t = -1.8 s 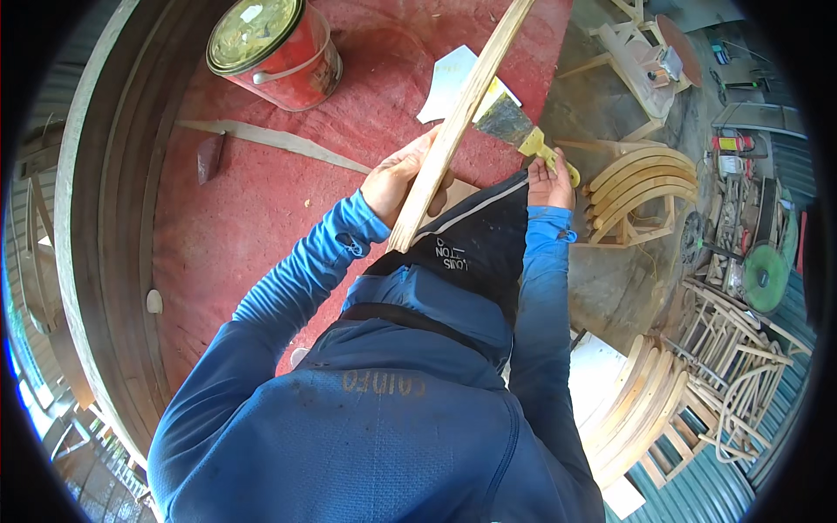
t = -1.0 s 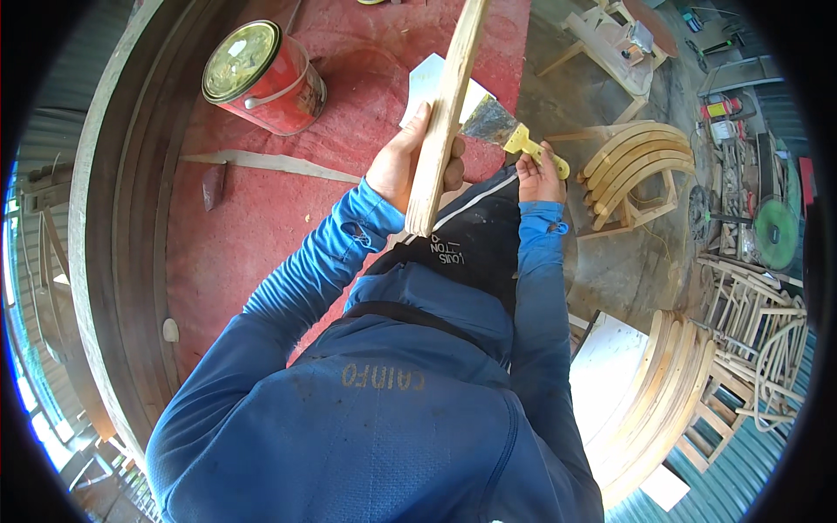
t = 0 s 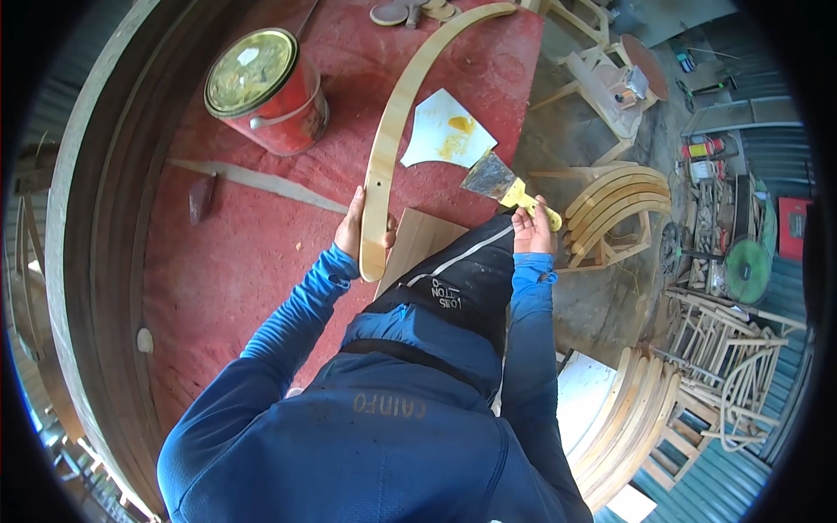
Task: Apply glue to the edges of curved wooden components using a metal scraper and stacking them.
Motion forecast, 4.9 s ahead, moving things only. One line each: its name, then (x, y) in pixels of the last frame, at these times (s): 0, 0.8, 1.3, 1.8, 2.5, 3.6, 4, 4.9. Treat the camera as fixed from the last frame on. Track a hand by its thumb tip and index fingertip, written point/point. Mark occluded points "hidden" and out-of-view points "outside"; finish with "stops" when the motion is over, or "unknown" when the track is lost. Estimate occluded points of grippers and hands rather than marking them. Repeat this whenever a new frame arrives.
curved wooden piece: (395, 114) (396, 124) (406, 99) (402, 111) (411, 125) (429, 125) (413, 127) (404, 127)
metal scraper with yellow handle: (511, 191) (483, 156) (480, 150) (486, 182) (440, 227) (480, 212) (478, 220) (498, 188)
left hand: (352, 187)/(389, 216) (390, 222)/(390, 219) (391, 225)/(391, 217) (396, 221)/(397, 211) (415, 221)/(421, 207) (411, 228)/(408, 203) (414, 222)/(410, 204) (416, 218)/(412, 205)
right hand: (540, 205)/(537, 195) (492, 180)/(492, 165) (490, 172)/(477, 158) (509, 206)/(512, 189) (456, 276)/(445, 258) (494, 264)/(489, 245) (490, 268)/(488, 250) (529, 220)/(531, 201)

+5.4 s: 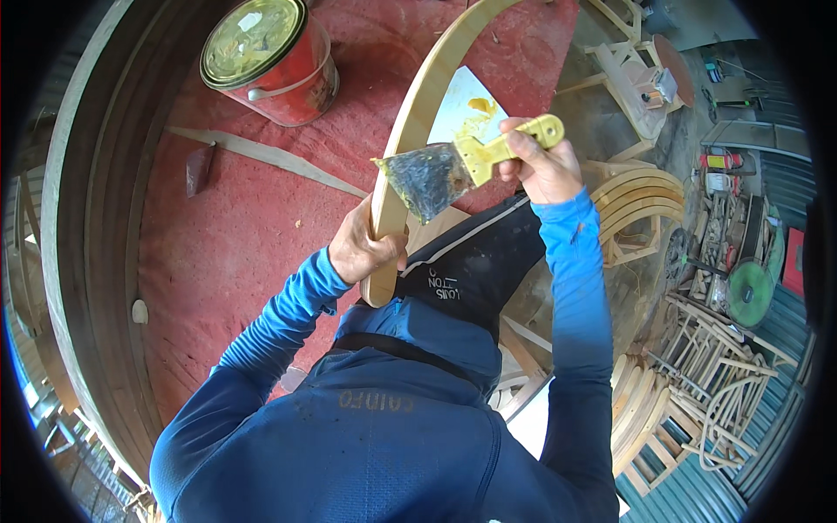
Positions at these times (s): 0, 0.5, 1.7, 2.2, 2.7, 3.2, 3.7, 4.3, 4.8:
curved wooden piece: (416, 115) (415, 114) (362, 117) (378, 102) (375, 107) (375, 107) (390, 102) (376, 143) (385, 166)
metal scraper with yellow handle: (471, 160) (496, 145) (518, 160) (504, 169) (514, 154) (502, 127) (495, 137) (543, 176) (534, 197)
left hand: (403, 240)/(408, 208) (400, 241)/(403, 208) (327, 257)/(330, 233) (318, 272)/(315, 264) (319, 272)/(319, 256) (320, 271)/(320, 256) (331, 264)/(323, 257) (337, 197)/(354, 226) (352, 206)/(381, 228)
right hand: (516, 133)/(507, 124) (539, 119)/(527, 116) (560, 166)/(552, 155) (542, 171)/(535, 163) (535, 158)/(534, 150) (508, 151)/(501, 132) (502, 156)/(495, 140) (581, 195)/(573, 177) (569, 221)/(564, 200)

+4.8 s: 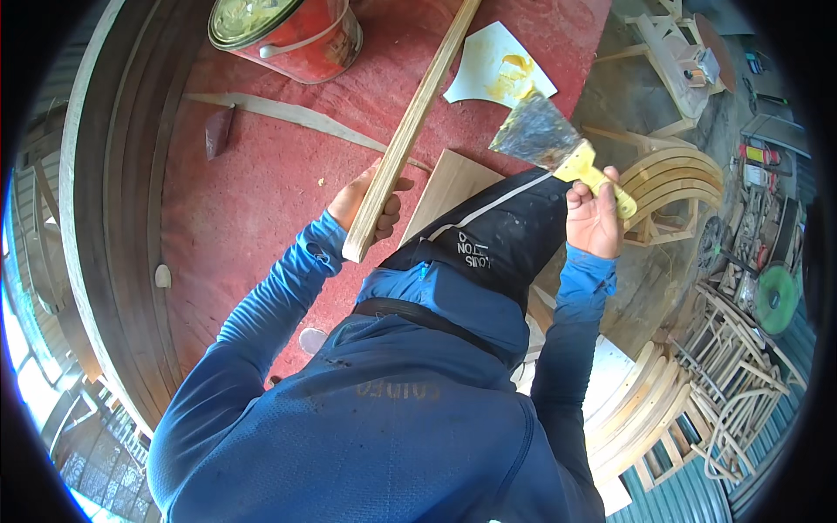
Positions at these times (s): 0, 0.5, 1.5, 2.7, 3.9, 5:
metal scraper with yellow handle: (574, 161) (460, 189) (447, 207) (437, 242) (471, 159) (465, 167)
left hand: (378, 163)/(408, 185) (376, 164)/(405, 184) (374, 160)/(398, 190) (375, 165)/(402, 180) (369, 165)/(383, 173) (369, 162)/(392, 180)
right hand: (610, 192)/(606, 168) (485, 227)/(483, 208) (470, 256)/(455, 233) (469, 287)/(450, 267) (487, 176)/(486, 154) (494, 175)/(493, 158)

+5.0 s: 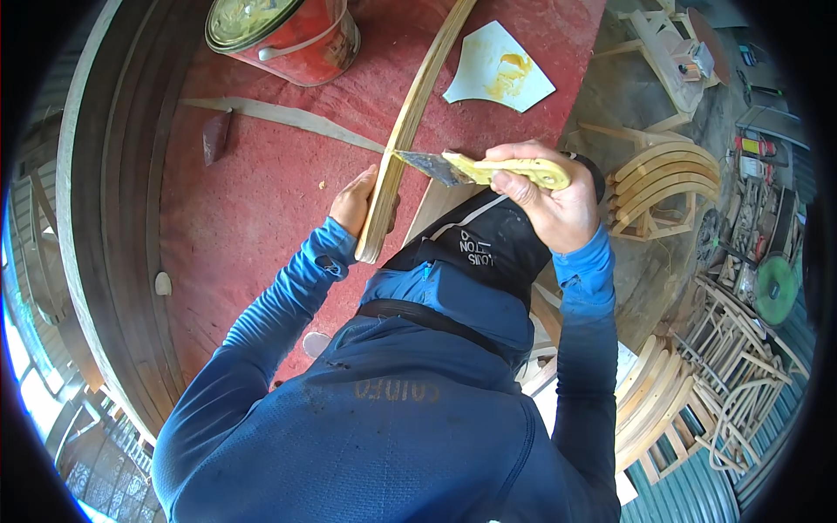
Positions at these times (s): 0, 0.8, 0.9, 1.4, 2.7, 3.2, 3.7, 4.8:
metal scraper with yellow handle: (468, 167) (448, 234) (451, 229) (482, 206) (485, 153) (451, 184) (449, 195) (448, 237)
left hand: (369, 164)/(392, 182) (373, 168)/(398, 181) (373, 168)/(398, 179) (372, 165)/(395, 181) (385, 178)/(405, 177) (389, 176)/(405, 178) (380, 165)/(398, 182) (389, 178)/(405, 181)
right hand: (498, 175)/(496, 157) (476, 259)/(468, 238) (479, 251)/(474, 231) (488, 211)/(483, 192) (509, 179)/(512, 157) (479, 233)/(457, 209) (474, 236)/(454, 213) (476, 263)/(475, 236)

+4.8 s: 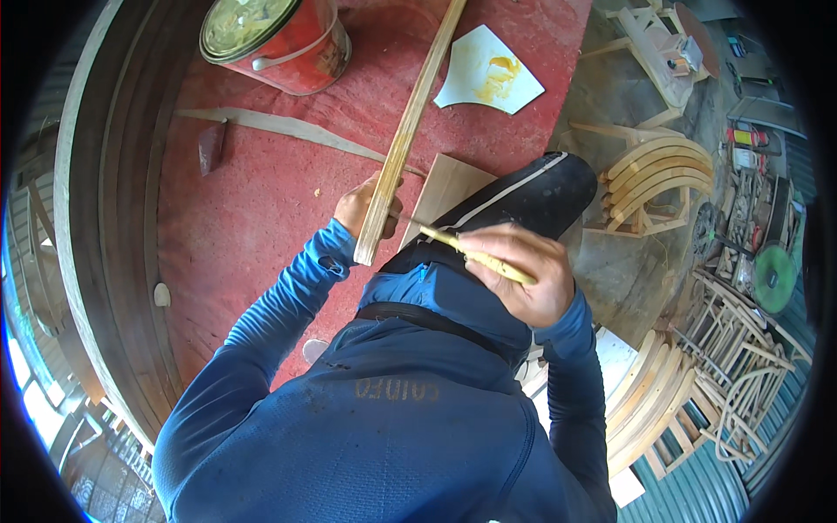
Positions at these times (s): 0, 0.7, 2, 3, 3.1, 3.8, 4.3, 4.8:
curved wooden piece: (409, 123) (424, 109) (614, 155) (635, 235) (632, 239) (499, 68) (556, 100) (584, 122)
metal scraper with yellow handle: (445, 238) (525, 203) (670, 419) outside outside (683, 384) (636, 338) (619, 333)
left hand: (385, 184)/(401, 186) (388, 168)/(413, 182) (502, 54)/(501, 52) (524, 116)/(524, 92) (484, 145)/(477, 116) (471, 122)/(443, 134) (550, 147)/(529, 137) (575, 157)/(554, 148)
right hand: (473, 263)/(470, 236) (550, 247)/(556, 229) (663, 392)/(683, 384) (694, 512)/(709, 511) (703, 519)/(714, 518) (678, 370)/(693, 361) (561, 337)/(578, 313) (526, 322)/(545, 300)

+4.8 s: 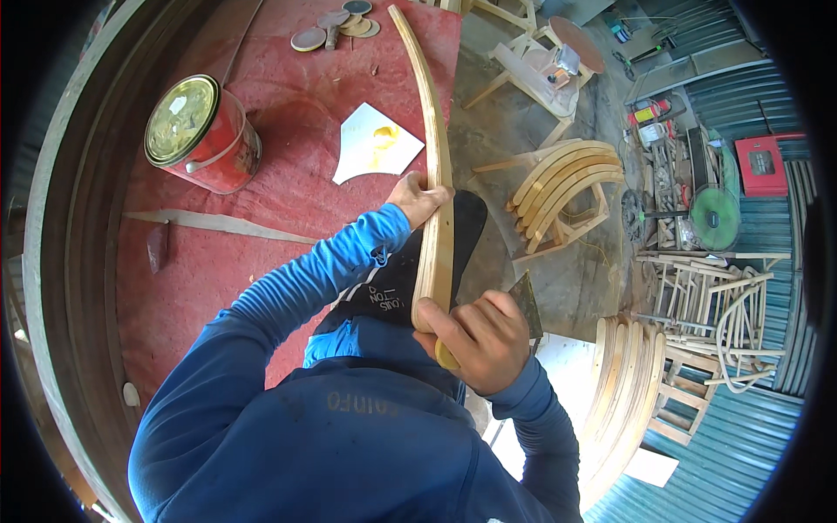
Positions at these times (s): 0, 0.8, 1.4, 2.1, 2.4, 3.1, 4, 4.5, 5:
curved wooden piece: (438, 157) (390, 159) (319, 163) (314, 160) (314, 161) (314, 164) (329, 161) stops
metal scraper with yellow handle: (518, 309) (474, 326) (524, 186) (438, 146) (409, 152) (389, 143) (389, 140) (371, 156) (366, 146)
left hand: (450, 190)/(434, 189) (376, 243)/(415, 264) (258, 250)/(277, 273) (250, 246)/(271, 271) (248, 253)/(269, 268) (245, 249)/(259, 268) (262, 265)/(277, 282) stops
right hand: (433, 330)/(431, 301) (453, 302)/(466, 267) (606, 150)/(564, 149) (453, 148)/(456, 136) (415, 159)/(414, 147) (391, 153)/(387, 142) (395, 149)/(394, 135) (383, 184)/(367, 166) (381, 162)/(369, 145)

